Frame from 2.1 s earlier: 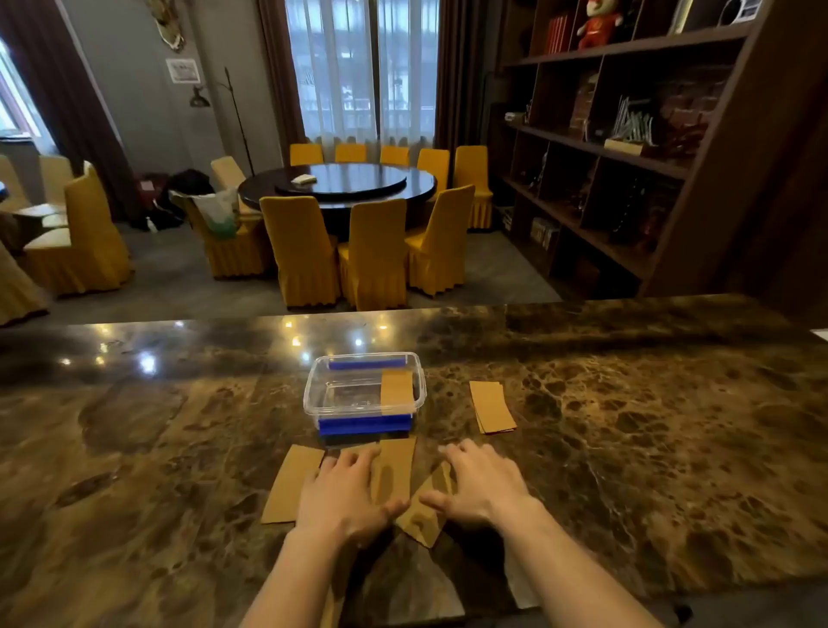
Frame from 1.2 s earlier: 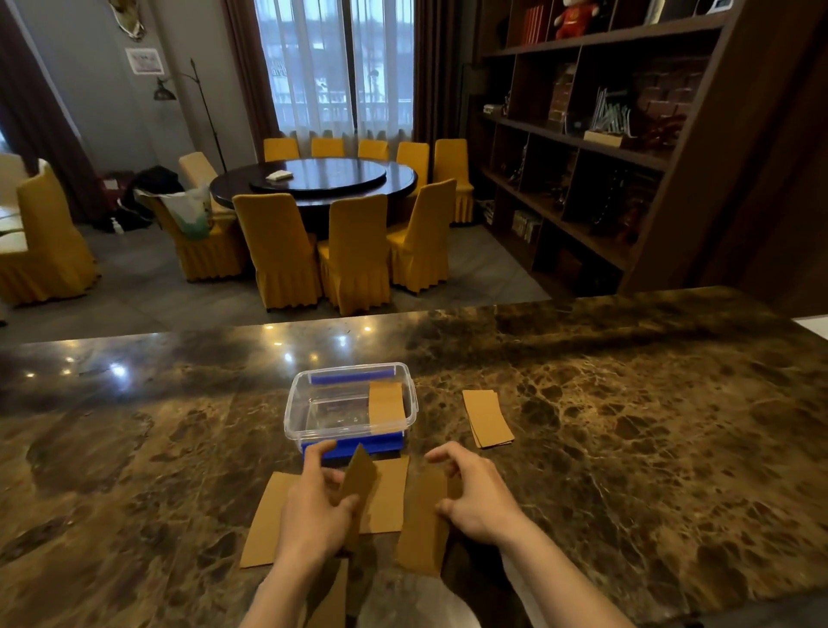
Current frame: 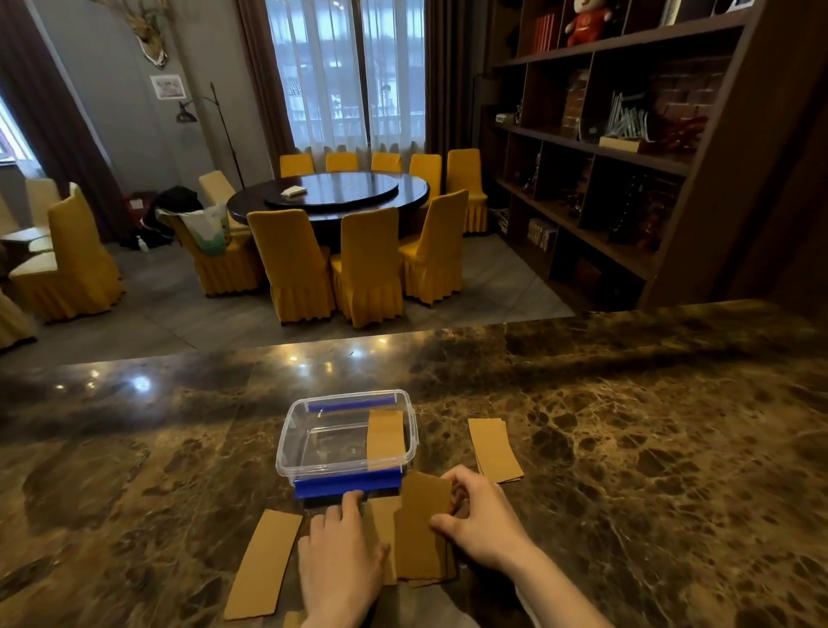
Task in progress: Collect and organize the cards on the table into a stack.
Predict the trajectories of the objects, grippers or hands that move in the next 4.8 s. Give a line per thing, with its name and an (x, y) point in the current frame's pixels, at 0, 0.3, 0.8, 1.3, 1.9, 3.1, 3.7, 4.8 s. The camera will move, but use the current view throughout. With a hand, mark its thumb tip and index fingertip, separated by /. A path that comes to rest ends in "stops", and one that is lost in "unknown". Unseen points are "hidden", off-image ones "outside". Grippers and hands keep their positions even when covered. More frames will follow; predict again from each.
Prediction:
brown cardboard cards: (423, 526) (424, 528) (405, 518) (382, 529) (380, 520) (386, 525) (381, 517) (497, 448)
brown cardboard card: (263, 563) (263, 563) (263, 563) (266, 557) (354, 508) hidden hidden hidden
brown cardboard card: (292, 622) (292, 622) (292, 622) (292, 622) (292, 622) outside (333, 515) hidden
left hand: (395, 534)/(361, 483) (410, 556)/(364, 487) (383, 491)/(391, 477) (289, 549)/(255, 516) (335, 513)/(340, 498) (308, 616)/(318, 588) (337, 484)/(332, 462) (495, 447)/(457, 418)
right hand: (425, 515)/(433, 492) (427, 516)/(434, 496) (420, 507)/(426, 486) (388, 514)/(387, 491) (399, 510)/(402, 493) (389, 513)/(392, 489) (393, 505)/(394, 480) (504, 437)/(510, 416)

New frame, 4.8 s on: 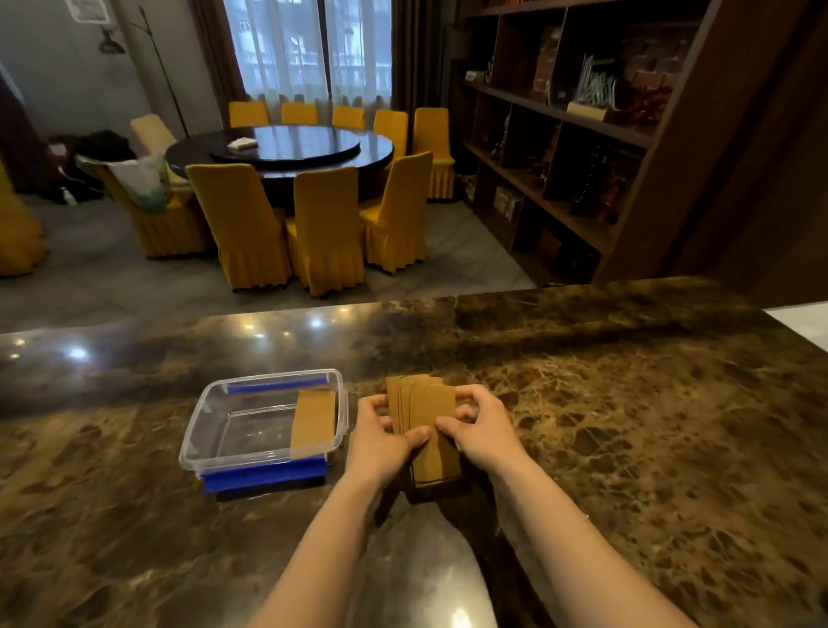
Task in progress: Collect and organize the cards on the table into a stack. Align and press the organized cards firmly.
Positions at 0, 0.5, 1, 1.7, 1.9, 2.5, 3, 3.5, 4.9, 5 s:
brown cardboard cards: (431, 433) (434, 435) (441, 433) (407, 477) (400, 480) (388, 480) (395, 484) (401, 479) (417, 477) (405, 460)
left hand: (428, 432)/(391, 401) (437, 424)/(379, 400) (454, 436)/(420, 415) (396, 471)/(409, 423) (397, 490)/(406, 453) (364, 453)/(367, 439) (376, 453)/(366, 444) (363, 440)/(368, 426) (414, 488)/(413, 460) (407, 471)/(399, 444)
right hand: (438, 421)/(447, 398) (437, 418)/(445, 404) (442, 421)/(458, 393) (419, 434)/(421, 455) (423, 455)/(414, 471) (422, 455)/(408, 473) (424, 449)/(419, 451) (426, 447)/(424, 445) (447, 427)/(428, 465) (470, 418)/(435, 447)

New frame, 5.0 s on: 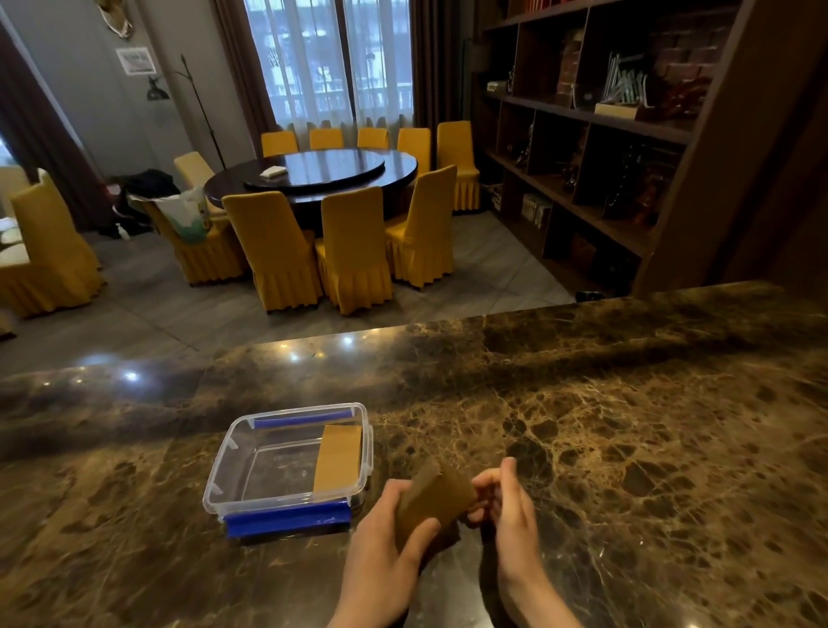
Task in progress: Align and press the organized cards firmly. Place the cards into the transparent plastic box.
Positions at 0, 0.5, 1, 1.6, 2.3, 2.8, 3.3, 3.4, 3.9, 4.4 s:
brown cardboard cards: (433, 505) (426, 526) (427, 521) (424, 522) (424, 537) (420, 533) (381, 500) (356, 484) (274, 432) (291, 454)
left hand: (437, 517)/(427, 488) (447, 542)/(430, 509) (403, 472)/(428, 481) (395, 483)/(416, 509) (402, 490)/(423, 509) (412, 550)/(404, 512) (371, 504)/(351, 473) (346, 488)/(324, 462) (264, 425)/(249, 409) (279, 446)/(266, 437)
right hand: (503, 458)/(466, 489) (444, 467)/(425, 495) (436, 476)/(420, 474) (434, 483)/(421, 487) (437, 480)/(410, 514) (432, 481)/(417, 508) (396, 500)/(395, 470) (371, 483)/(371, 455) (285, 420)/(293, 403) (300, 443)/(304, 436)

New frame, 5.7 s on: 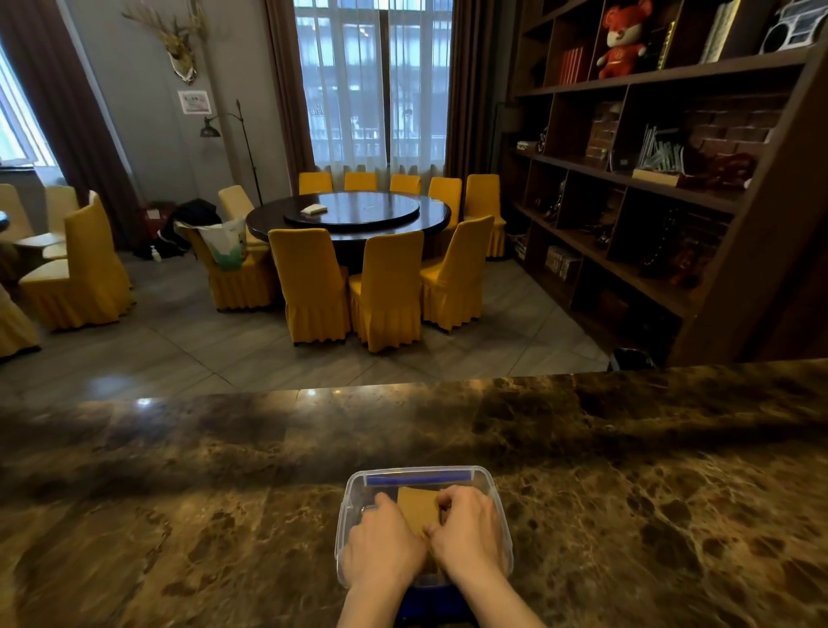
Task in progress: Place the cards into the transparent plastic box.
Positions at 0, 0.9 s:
left hand: (419, 515)/(392, 502) (430, 508)/(420, 470)

